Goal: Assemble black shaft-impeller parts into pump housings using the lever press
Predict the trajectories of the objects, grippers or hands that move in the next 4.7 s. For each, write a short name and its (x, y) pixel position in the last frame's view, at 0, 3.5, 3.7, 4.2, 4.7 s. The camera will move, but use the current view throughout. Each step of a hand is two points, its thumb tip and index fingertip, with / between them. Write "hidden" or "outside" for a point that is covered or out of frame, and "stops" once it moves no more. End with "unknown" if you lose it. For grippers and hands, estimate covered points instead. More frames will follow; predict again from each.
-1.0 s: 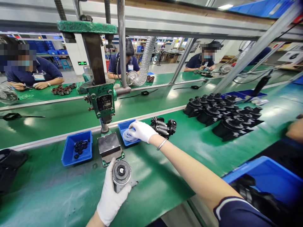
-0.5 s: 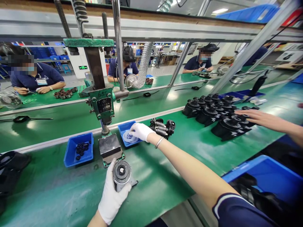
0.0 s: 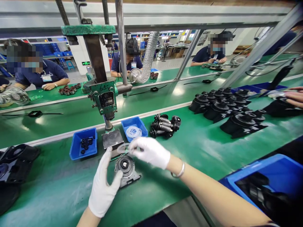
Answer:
black pump cover with spout: hidden (161, 168) (161, 170) (153, 169) (148, 160)
right hand: (132, 148)/(130, 149) (164, 163)/(162, 162) (155, 167)/(163, 169) (152, 175)/(147, 164) (145, 158)/(143, 152)

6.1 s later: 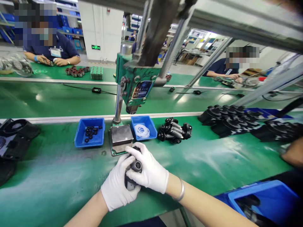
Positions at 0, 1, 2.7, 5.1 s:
black pump housing: (132, 179) (138, 133) hidden (230, 170)
black pump cover with spout: (135, 168) (142, 123) hidden (240, 165)
press lever with red knob: (178, 35) (232, 64) (182, 0) (182, 0)
left hand: (135, 182)/(134, 157) (132, 136)/(124, 115) unknown

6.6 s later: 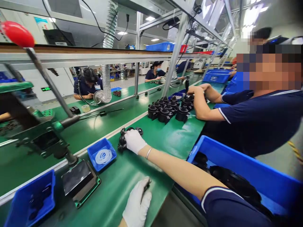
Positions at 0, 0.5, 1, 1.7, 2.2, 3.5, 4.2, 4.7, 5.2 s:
black shaft-impeller: (134, 132) (127, 134) (89, 204) (80, 222) outside (69, 214) (74, 196) (78, 185) (78, 188)
small black rubber cap: hidden hidden hidden hidden hidden hidden (25, 223) (80, 214) (70, 218)
left hand: (147, 194)/(147, 181) (123, 208)/(122, 186) (91, 219)/(94, 205) outside/(81, 223) outside (20, 218)/(22, 215) (20, 222)/(33, 210) (90, 203)/(88, 203) (94, 208)/(93, 199)
right hand: (126, 142)/(126, 140) (120, 138)/(119, 130) unknown

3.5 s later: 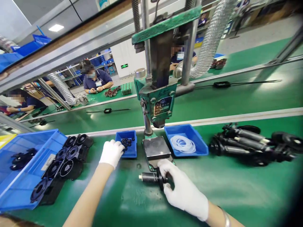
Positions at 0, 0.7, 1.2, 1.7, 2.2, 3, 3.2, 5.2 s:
black shaft-impeller: (154, 178) (161, 169) (168, 163) (170, 166) (172, 159) (162, 176) (160, 174) (163, 169)
small black rubber cap: hidden (128, 159) (167, 189) (158, 184) (150, 180) (142, 171) (144, 171) (149, 165)
left hand: (121, 151)/(121, 149) (128, 158)/(130, 153) (181, 190)/(172, 184) (185, 199)/(176, 184) (150, 179)/(149, 171) (143, 168)/(140, 168) (144, 170)/(140, 164) (121, 146)/(129, 144)
right hand: (169, 184)/(165, 177) (168, 173)/(171, 165) (179, 181)/(183, 170) (182, 184)/(186, 173) (183, 171)/(184, 160) (176, 189)/(175, 182) (174, 184)/(171, 173) (167, 169)/(172, 165)

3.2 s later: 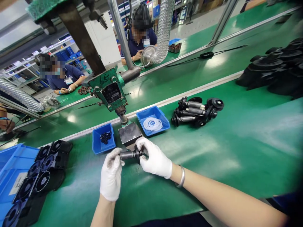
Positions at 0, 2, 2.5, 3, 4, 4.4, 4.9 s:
black shaft-impeller: (132, 154) (135, 149) (133, 150) stops
small black rubber cap: (119, 156) (123, 150) (123, 151) (122, 153) stops
left hand: (118, 156)/(116, 151) (101, 141)/(108, 137) (105, 141)/(108, 140) (106, 146)/(109, 145) (98, 142)/(102, 138) (97, 147)/(103, 138) (99, 152)/(108, 148)
right hand: (144, 159)/(140, 151) (138, 149)/(141, 144) unknown

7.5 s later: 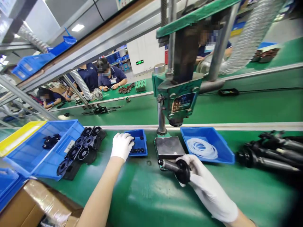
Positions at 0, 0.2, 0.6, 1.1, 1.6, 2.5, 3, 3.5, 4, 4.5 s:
black shaft-impeller: (176, 168) (177, 168) (174, 173) (176, 174) (177, 176) (174, 207) (182, 223) (178, 222) (172, 194) (171, 191)
small black rubber cap: (160, 162) (162, 162) (159, 166) (160, 167) (160, 169) (153, 198) hidden hidden hidden hidden
black pump housing: (87, 155) (87, 155) (87, 156) (126, 180) (146, 188) (143, 202) (158, 214) (158, 212) (166, 198) (170, 203)
left hand: (132, 141)/(132, 139) (97, 145)/(95, 140) (87, 159)/(85, 156) (125, 181)/(126, 168) (150, 187)/(148, 185) (126, 182)/(135, 178) (146, 208)/(152, 197) (149, 203)/(155, 196) (159, 170)/(163, 167) (180, 222)/(156, 169)
right hand: (183, 169)/(185, 166) (183, 168)/(185, 167) (180, 175)/(184, 171) (181, 176)/(187, 170) (184, 183)/(190, 172) (188, 219)/(195, 208) outside/(186, 219) outside/(186, 226) (170, 208)/(163, 183) (168, 208)/(162, 175)

